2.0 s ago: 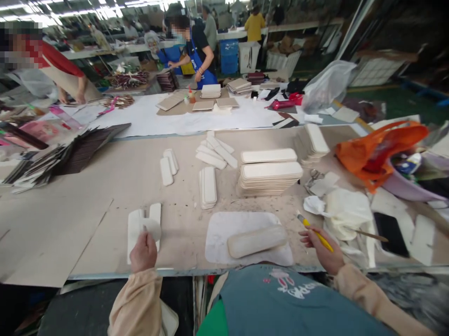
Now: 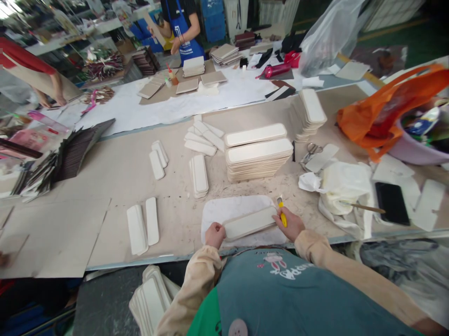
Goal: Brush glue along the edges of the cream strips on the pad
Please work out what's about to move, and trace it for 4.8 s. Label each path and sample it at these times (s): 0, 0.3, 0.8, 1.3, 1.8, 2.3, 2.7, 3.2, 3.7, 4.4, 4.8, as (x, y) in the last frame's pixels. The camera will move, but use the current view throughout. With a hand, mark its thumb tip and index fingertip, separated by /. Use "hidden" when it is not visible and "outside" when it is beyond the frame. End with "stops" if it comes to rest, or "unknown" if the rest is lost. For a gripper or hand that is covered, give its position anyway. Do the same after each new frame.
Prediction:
yellow-handled glue brush: (282, 213) (282, 213) (281, 213) (283, 213) (282, 212) (282, 210) (282, 209) (281, 208) (280, 208) (288, 211) (292, 211)
cream strip: (250, 223) (249, 224) (250, 224) (249, 224) (249, 223) (250, 222) (250, 222) (250, 223) (250, 223) (251, 224) (268, 223)
beige backing panel: (250, 230) (250, 230) (250, 230) (250, 230) (250, 230) (250, 230) (250, 230) (250, 230) (250, 230) (251, 229) (267, 227)
left hand: (222, 230)/(223, 230) (225, 231)/(221, 231) (226, 233)/(221, 230) (226, 232)/(221, 229) (226, 232)/(225, 223) (226, 232)/(224, 223) (226, 232)/(224, 223) (226, 232)/(224, 223) (226, 232)/(224, 223) (226, 232)/(221, 221) (256, 230)/(256, 220)
right hand: (275, 217)/(279, 218) (274, 217)/(278, 217) (274, 217)/(278, 218) (276, 217)/(279, 216) (277, 215)/(278, 215) (277, 214)/(278, 214) (276, 214)/(278, 213) (274, 216)/(278, 212) (274, 215)/(276, 210) (278, 217)/(286, 214) (286, 224)/(296, 218)

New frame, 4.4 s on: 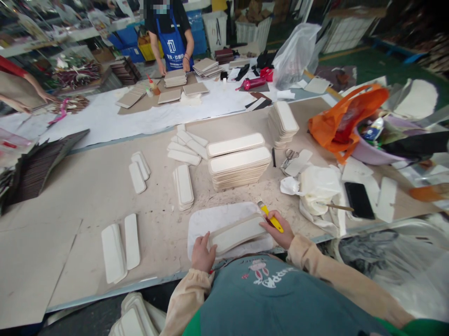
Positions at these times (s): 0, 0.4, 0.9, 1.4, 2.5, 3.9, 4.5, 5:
yellow-handled glue brush: (272, 217) (273, 218) (282, 216) (283, 219) (300, 220) (317, 212) (325, 209) (330, 194)
cream strip: (238, 233) (252, 232) (251, 232) (254, 234) (258, 230) (263, 230) (264, 229) (266, 210)
beige backing panel: (239, 239) (252, 236) (253, 235) (256, 237) (259, 237) (269, 237) (270, 237) (271, 216)
left hand: (213, 245)/(209, 232) (242, 240)/(242, 229) (246, 234)/(242, 238) (248, 237)/(244, 238) (235, 246)/(235, 244) (244, 250)/(240, 243) (244, 243)/(240, 236) (240, 223)/(239, 225)
right hand: (263, 224)/(270, 220) (269, 232)/(278, 225) (272, 221)/(280, 218) (273, 223)/(280, 221) (290, 221)/(300, 221) (308, 216)/(317, 212) (313, 214)/(322, 209) (315, 197)/(323, 197)

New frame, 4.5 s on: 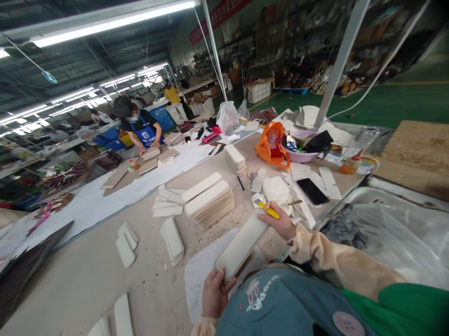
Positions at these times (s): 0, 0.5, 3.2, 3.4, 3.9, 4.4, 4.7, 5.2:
yellow-handled glue brush: (267, 209) (263, 198) (259, 236) (258, 239) (257, 239) (268, 238) (268, 236) (266, 232)
cream strip: (241, 246) (236, 228) (209, 195) stops
beige backing panel: (243, 250) (236, 231) hidden hidden hidden hidden hidden hidden
stack of beige backing panels: (253, 265) (253, 265) (231, 263) (234, 265) (229, 264) stops
left hand: (226, 267)/(224, 262) (215, 248)/(218, 251) (219, 290)/(214, 273) (219, 303)/(210, 276) (206, 244)/(199, 231) (216, 205)/(210, 195) stops
right hand: (260, 216)/(268, 210) (255, 204)/(262, 201) (258, 244)/(257, 244) (257, 246)/(256, 246) (255, 247)/(253, 245) (266, 245)/(264, 243) (265, 241)/(263, 240) (264, 239)/(263, 238)

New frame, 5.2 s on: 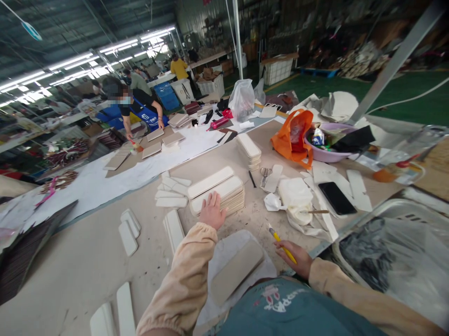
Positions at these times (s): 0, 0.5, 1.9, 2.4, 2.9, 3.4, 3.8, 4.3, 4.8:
yellow-handled glue brush: (282, 244) (283, 246) (265, 252) (266, 252) (266, 274) (234, 299) (227, 290) (267, 261) (328, 219)
stack of beige backing panels: (237, 272) (237, 272) (238, 272) (238, 274) (238, 281) (231, 291) (231, 293) (237, 283) (236, 274)
left hand: (226, 208)/(219, 195) (217, 212)/(209, 197) (226, 303)/(210, 280) (224, 301)/(209, 282) (225, 303)/(209, 282) (225, 304)/(208, 283) (225, 304)/(207, 282) (223, 300)/(210, 282) (222, 296)/(212, 279)
right hand: (280, 251)/(277, 249) (282, 255)/(279, 250) (261, 267)/(261, 260) (262, 266)/(262, 258) (269, 279)/(264, 271) (233, 297)/(235, 293) (224, 286)/(227, 288) (267, 258)/(268, 259) (325, 218)/(322, 217)

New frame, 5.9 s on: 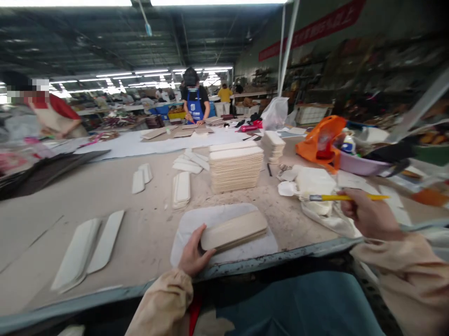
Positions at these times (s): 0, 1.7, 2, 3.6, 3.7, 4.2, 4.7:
yellow-handled glue brush: hidden hidden (221, 228) (271, 208) (273, 207) (225, 225) (227, 226)
stack of beige backing panels: (234, 231) (229, 233) (222, 236) (230, 232) (229, 233) (222, 236) (222, 238)

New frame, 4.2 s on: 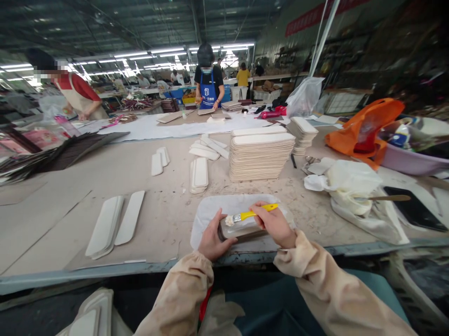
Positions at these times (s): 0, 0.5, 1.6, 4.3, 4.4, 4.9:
yellow-handled glue brush: (251, 214) (253, 215) (320, 207) (326, 202) (325, 198) (313, 199)
stack of beige backing panels: (249, 225) (249, 227) (252, 223) (259, 224) stops
cream strip: (104, 225) (104, 225) (104, 225) (111, 214) (118, 209) (278, 214)
left hand: (233, 239)/(220, 210) (233, 239)/(220, 210) (232, 236)/(222, 210) (117, 228)/(120, 231) (123, 218)/(125, 218) (242, 215)/(240, 219)
right hand: (252, 206)/(253, 214) (254, 209)/(255, 217) (319, 201)/(317, 207) (329, 196)/(318, 199) (329, 197)/(322, 195) (305, 204)/(304, 201)

